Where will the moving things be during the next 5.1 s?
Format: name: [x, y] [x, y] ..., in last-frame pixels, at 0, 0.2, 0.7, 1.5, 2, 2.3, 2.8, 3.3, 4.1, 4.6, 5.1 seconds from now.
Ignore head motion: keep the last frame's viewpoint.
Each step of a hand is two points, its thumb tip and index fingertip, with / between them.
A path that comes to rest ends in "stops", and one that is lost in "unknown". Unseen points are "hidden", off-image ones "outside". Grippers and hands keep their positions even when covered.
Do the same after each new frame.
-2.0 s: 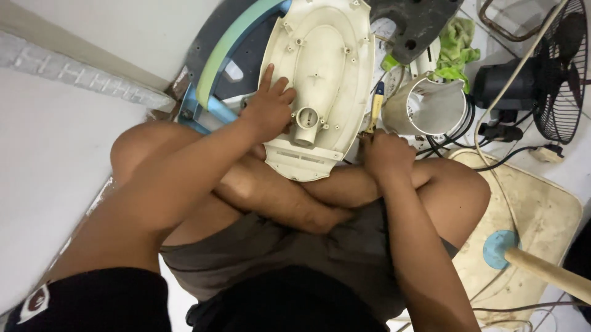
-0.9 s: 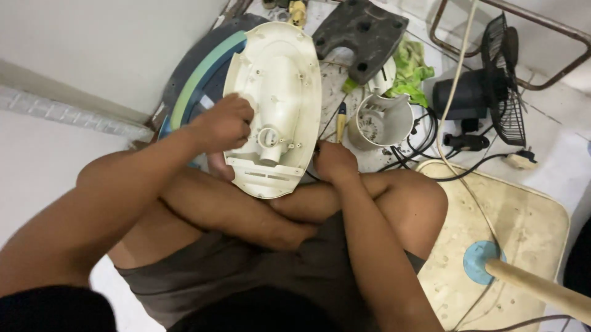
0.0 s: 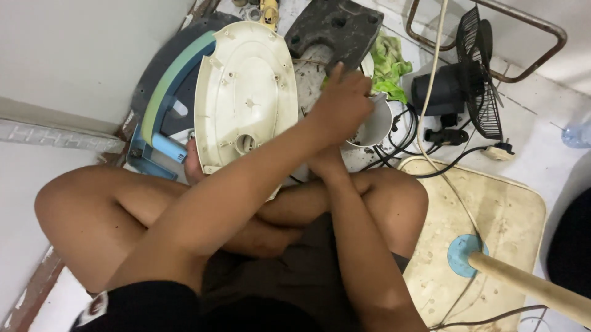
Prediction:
black-handled screwdriver: hidden [322, 112] [279, 159] [282, 152] [280, 158] [288, 140] [254, 170] [220, 149] stops
left hand: [366, 112]/[366, 110] [321, 98]/[322, 93] [267, 147]/[269, 141] [251, 139]/[250, 144] [262, 155]/[257, 156] [210, 105]/[207, 83] [204, 134]/[206, 122] [194, 121]/[194, 108] [200, 128]/[196, 107] [204, 127]/[200, 101] [206, 131]/[201, 108]
right hand: [318, 127]/[317, 122] [316, 122]/[315, 114] [274, 167]/[283, 147] [280, 161]/[300, 163] [281, 164]/[289, 153] [286, 140]/[289, 136] [250, 173]/[247, 164] [222, 153]/[228, 155] [214, 150]/[227, 153] [209, 151]/[218, 153] [213, 149]/[217, 149]

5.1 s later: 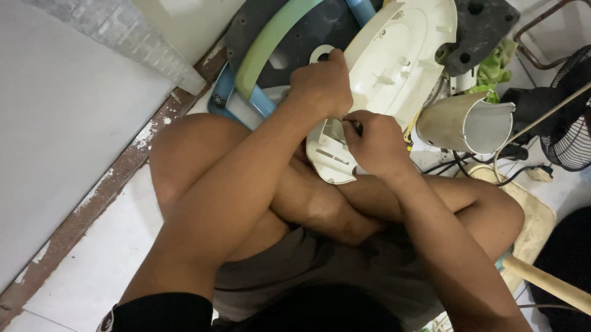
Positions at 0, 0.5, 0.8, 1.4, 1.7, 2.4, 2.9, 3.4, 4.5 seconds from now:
black-handled screwdriver: [355, 125] [353, 120] [350, 117] [352, 119] [338, 118] [344, 122] [341, 125] [351, 127] [353, 122]
left hand: [340, 100]/[333, 69] [342, 101]/[333, 68] [342, 100]/[331, 65] [342, 98]/[334, 65] [341, 98]/[331, 63] [337, 98]/[334, 70] [338, 94]/[332, 67] [339, 88]/[329, 53] [346, 91]/[330, 56]
right hand: [348, 125]/[342, 123] [344, 119]/[342, 122] [341, 117]/[342, 125] [344, 112]/[359, 113] [343, 125]/[348, 124] [354, 132]/[352, 136] [351, 145]/[343, 138] [349, 133]/[356, 116] [359, 116]/[366, 115]

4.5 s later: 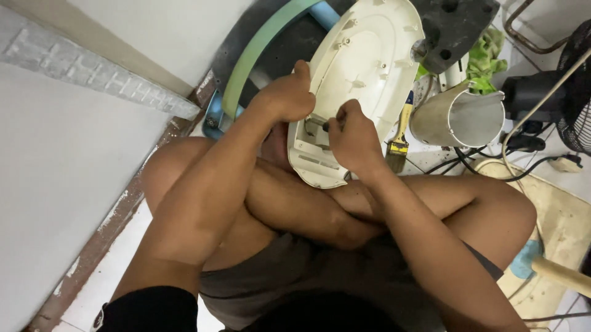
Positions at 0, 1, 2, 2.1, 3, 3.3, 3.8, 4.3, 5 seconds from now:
black-handled screwdriver: [328, 126] [315, 124] [322, 130] [324, 131] [322, 127] [316, 127] [323, 133] [323, 131] [328, 132]
left hand: [314, 99]/[300, 70] [305, 98]/[302, 80] [312, 97]/[308, 80] stops
right hand: [332, 121]/[340, 119] [325, 137]/[322, 123] [325, 129]/[323, 144] [324, 125]/[323, 143] [328, 126]/[328, 117] [331, 145]/[321, 134] [325, 130]/[335, 126] [319, 127]/[332, 126] [328, 132]/[326, 118]

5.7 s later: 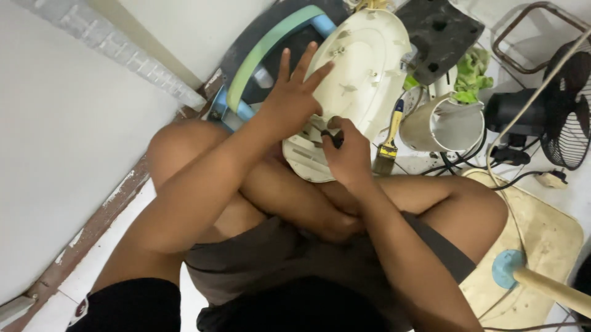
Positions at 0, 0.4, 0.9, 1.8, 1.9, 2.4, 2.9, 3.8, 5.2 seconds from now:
black-handled screwdriver: [332, 136] [414, 164] [451, 167] [478, 179] [502, 182] [539, 175] [537, 169] [372, 54] [350, 44]
left hand: [315, 111]/[316, 115] [322, 112]/[319, 109] [322, 108]/[319, 105] [317, 112]/[315, 106] [321, 108]/[319, 101] [451, 122]/[451, 115] [391, 62]/[404, 48] [327, 69]/[331, 35] [328, 68]/[335, 44]
right hand: [326, 136]/[330, 126] [421, 166]/[418, 150] [465, 169]/[463, 153] [494, 180]/[489, 168] [522, 186]/[515, 169] [555, 184]/[556, 169] [556, 177]/[552, 160] [363, 51]/[365, 50] [366, 55]/[367, 61]

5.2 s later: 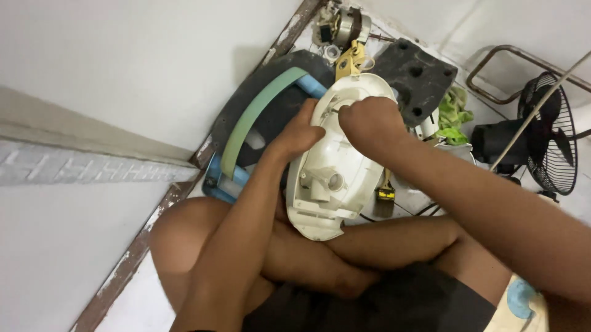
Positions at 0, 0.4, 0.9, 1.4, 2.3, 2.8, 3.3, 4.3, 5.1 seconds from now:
black-handled screwdriver: [343, 110] [347, 114] [350, 115] [342, 113] [350, 113] [354, 114] [353, 112] [356, 112] [360, 125]
left hand: [324, 132]/[326, 107] [324, 131]/[328, 106] [324, 133]/[328, 108] [324, 132]/[327, 107] [326, 131]/[327, 105] [325, 130]/[327, 104] [324, 131]/[327, 104] [317, 132]/[326, 109] [326, 122]/[326, 86]
right hand: [359, 118]/[361, 124] [352, 114]/[354, 125] [337, 115]/[354, 108] [358, 120]/[354, 119] [344, 114]/[360, 105] [347, 120]/[358, 101] [346, 117]/[352, 96] [345, 111]/[355, 87] [354, 127]/[354, 119]

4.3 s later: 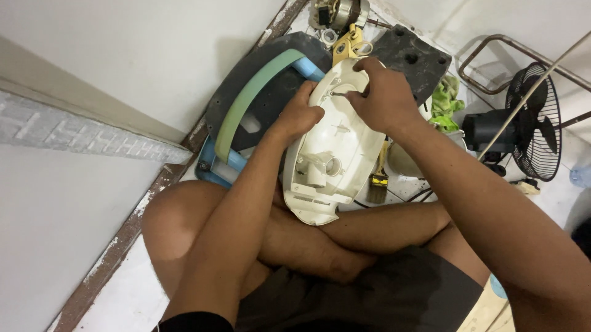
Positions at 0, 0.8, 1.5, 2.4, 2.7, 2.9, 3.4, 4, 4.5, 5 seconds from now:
cream oval plastic fan base cover: [335, 140] [341, 140] [350, 140] [350, 140] [350, 140] [350, 140] [350, 140] [330, 142] stops
black-handled screwdriver: [356, 95] [359, 110] [459, 145] [540, 155] [540, 152] [537, 152] [511, 146] [383, 117] stops
left hand: [316, 115]/[325, 93] [326, 105]/[326, 68] [339, 87]/[334, 96] [408, 118]/[402, 95] [448, 156]/[446, 150] [446, 160]/[449, 156] [350, 101]/[361, 79] [314, 119]/[311, 95] stops
right hand: [346, 94]/[356, 69] [353, 111]/[352, 103] [463, 148]/[463, 143] [558, 154]/[554, 146] [564, 154]/[553, 144] [561, 151]/[550, 144] [513, 140]/[504, 137] [382, 123]/[383, 121] stops

